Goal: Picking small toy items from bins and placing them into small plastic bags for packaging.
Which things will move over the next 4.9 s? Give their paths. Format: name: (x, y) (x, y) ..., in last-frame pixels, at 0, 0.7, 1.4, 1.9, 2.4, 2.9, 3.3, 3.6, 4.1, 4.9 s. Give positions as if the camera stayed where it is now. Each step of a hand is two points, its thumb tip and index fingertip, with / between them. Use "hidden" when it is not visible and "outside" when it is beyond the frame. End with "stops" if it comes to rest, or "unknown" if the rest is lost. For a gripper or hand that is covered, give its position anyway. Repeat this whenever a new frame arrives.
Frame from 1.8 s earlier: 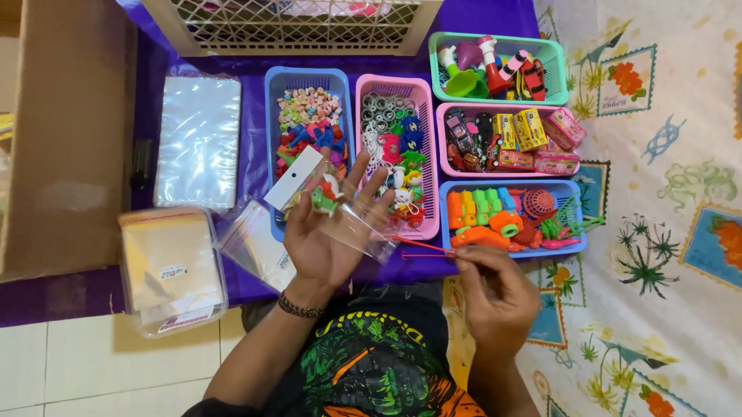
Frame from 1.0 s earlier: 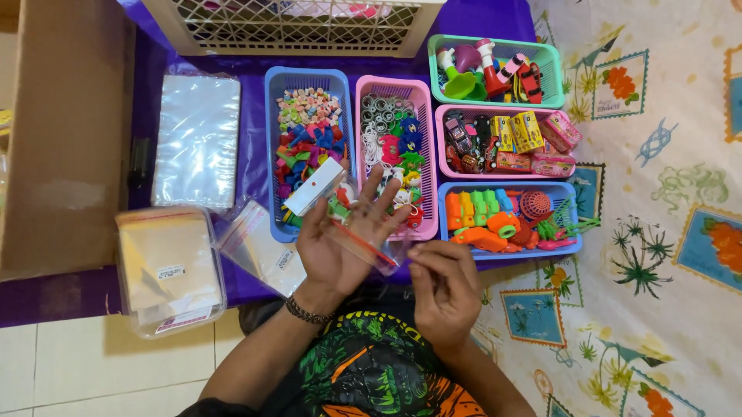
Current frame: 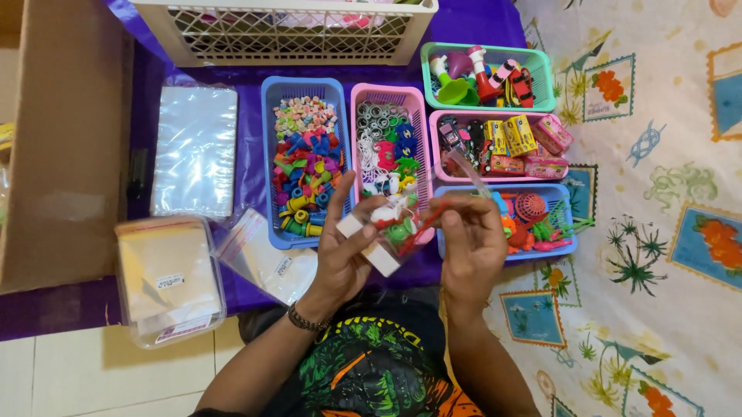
clear header bag with green and white toys: (394, 228) (405, 245) (409, 249) (398, 251) (392, 255) (396, 263) (395, 264) (397, 248) (406, 251) (394, 257)
thin red plastic stick: (417, 233) (423, 251) (426, 251) (412, 251) (408, 255) (411, 265) (415, 261) (419, 246) (419, 233) (408, 254)
left hand: (372, 230)/(347, 175) (391, 225)/(390, 196) (393, 220)/(407, 210) (394, 219)/(395, 209) (399, 222)/(400, 211) (407, 231)/(405, 216) (401, 228)/(400, 216) (383, 219)/(384, 215) (403, 230)/(397, 190) (406, 221)/(403, 216)
right hand: (450, 211)/(450, 201) (433, 221)/(428, 219) (442, 207)/(439, 214) (439, 210)/(440, 199) (431, 193)/(440, 164) (414, 206)/(420, 175) (437, 184)/(443, 158) (433, 209)/(431, 205) (435, 208)/(421, 205) (405, 209)/(416, 175)

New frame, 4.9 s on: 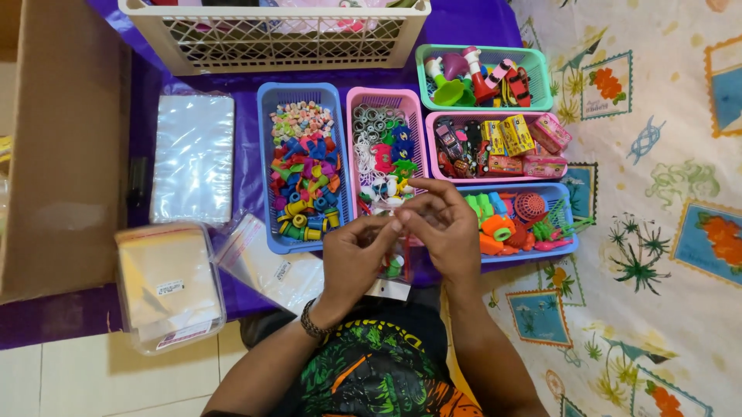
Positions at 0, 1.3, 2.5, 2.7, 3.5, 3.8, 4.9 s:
clear header bag with green and white toys: (392, 261) (392, 266) (392, 264) (393, 247) (442, 247) (463, 273) (426, 263)
left hand: (403, 225)/(400, 220) (403, 238)/(407, 222) (377, 222)/(395, 213) (373, 214)/(386, 209) (421, 220)/(427, 203) (421, 256)/(443, 270) (400, 291)/(406, 250)
right hand: (402, 213)/(412, 178) (462, 189)/(459, 194) (431, 221)/(429, 221) (430, 218)/(429, 213) (504, 214)/(521, 210) (551, 263)/(549, 266) (487, 272)/(488, 248)

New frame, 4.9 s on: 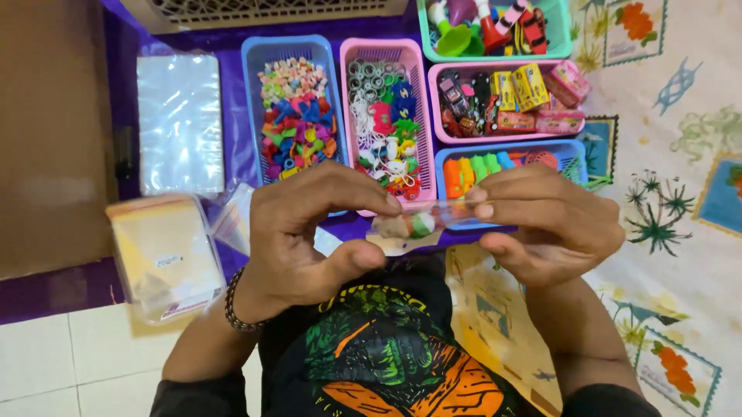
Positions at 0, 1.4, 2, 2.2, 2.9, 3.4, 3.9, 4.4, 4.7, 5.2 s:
clear header bag with green and white toys: (415, 225) (402, 212) (389, 265) (343, 231) (57, 153) outside outside outside hidden hidden
thin red plastic stick: hidden hidden (413, 251) (351, 214) (30, 135) outside hidden hidden hidden hidden
left hand: (381, 256)/(392, 211) (414, 214)/(413, 159) (351, 224)/(374, 171) (322, 259)/(332, 195) outside outside outside (11, 269)/outside (328, 278)/(315, 263) (322, 266)/(318, 260)
right hand: (484, 233)/(486, 207) (418, 221)/(438, 154) (434, 209)/(428, 173) (376, 184)/(372, 139) (70, 188)/(47, 134) outside (56, 168)/(44, 165) (235, 245)/(219, 241) (357, 272)/(350, 262) (328, 269)/(325, 261)

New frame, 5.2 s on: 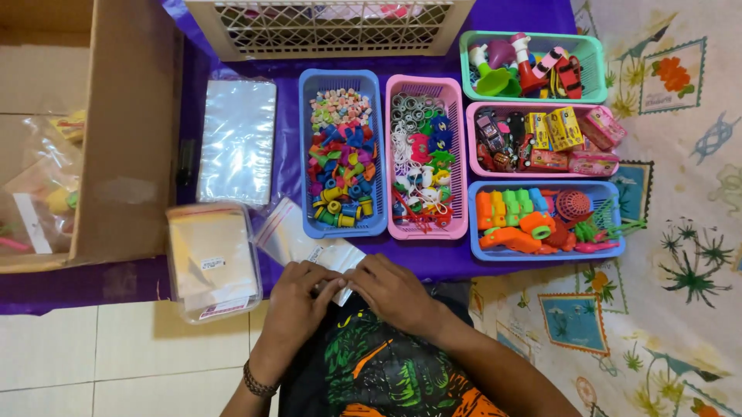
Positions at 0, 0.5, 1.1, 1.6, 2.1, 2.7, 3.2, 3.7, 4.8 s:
clear bag with white header: (339, 284) (351, 281) (423, 294) (434, 307) (382, 240) (397, 269) (386, 261) (388, 270) (382, 241)
left hand: (343, 282)/(339, 277) (351, 289)/(349, 268) (349, 295)/(359, 269) (434, 336)/(437, 300) (386, 259)/(390, 261) (390, 270)/(394, 260) (369, 253)/(382, 260) (385, 281)/(387, 266) (341, 220)/(333, 175)
right hand: (348, 285)/(346, 277) (373, 276)/(359, 276) (464, 290)/(477, 301) (438, 301)/(437, 295) (432, 298)/(433, 265) (465, 264)/(463, 264) (452, 268)/(460, 250) (429, 277)/(432, 278) (441, 293)/(434, 238)

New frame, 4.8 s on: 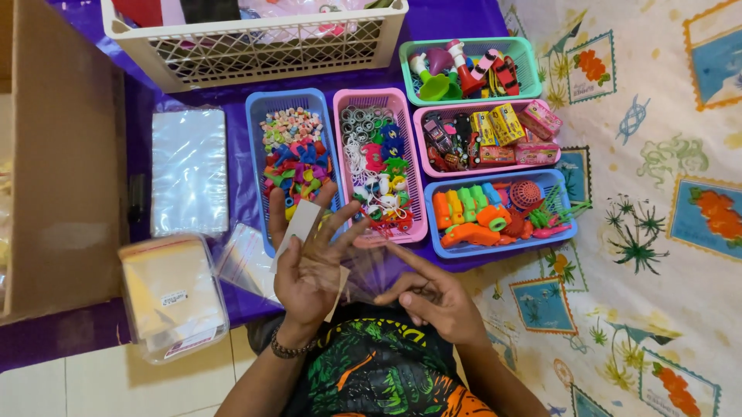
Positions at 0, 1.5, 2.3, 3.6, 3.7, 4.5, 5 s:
clear bag with white header: (336, 253) (337, 249) (336, 245) (347, 235) stops
left hand: (293, 237)/(279, 194) (304, 234)/(314, 202) (303, 228)/(318, 227) (348, 224)/(346, 196) (349, 227)/(346, 199) (328, 231)/(341, 192) (307, 241)/(342, 197)
right hand: (399, 296)/(390, 243) (383, 270)/(384, 256) (402, 263)/(398, 254) (399, 253)/(395, 246) (401, 254)/(393, 248) (406, 297)/(392, 241) (414, 303)/(398, 255)

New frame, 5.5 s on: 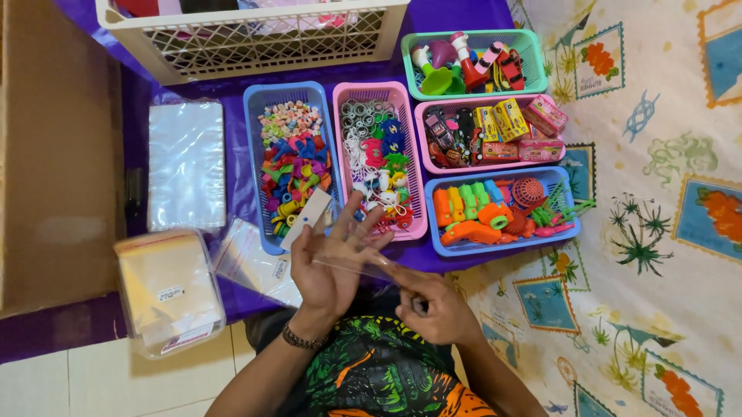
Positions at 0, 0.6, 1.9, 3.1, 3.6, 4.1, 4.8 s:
clear bag with white header: (344, 241) (342, 241) (340, 241) (328, 236) (331, 242) (333, 239) (355, 245)
small yellow toy box: (509, 119) (509, 119) (509, 119) (449, 209) (402, 254) (375, 246) (347, 242)
left hand: (308, 224)/(345, 205) (337, 238)/(351, 199) (330, 238)/(341, 201) (314, 229)/(322, 186) (335, 238)/(329, 188) (358, 243)/(335, 190) (378, 252)/(347, 194)
right hand: (395, 307)/(382, 265) (398, 302)/(383, 260) (407, 284)/(422, 235) (465, 229)/(471, 212) (420, 273)/(416, 261) (404, 272)/(411, 257) (393, 276)/(376, 252)

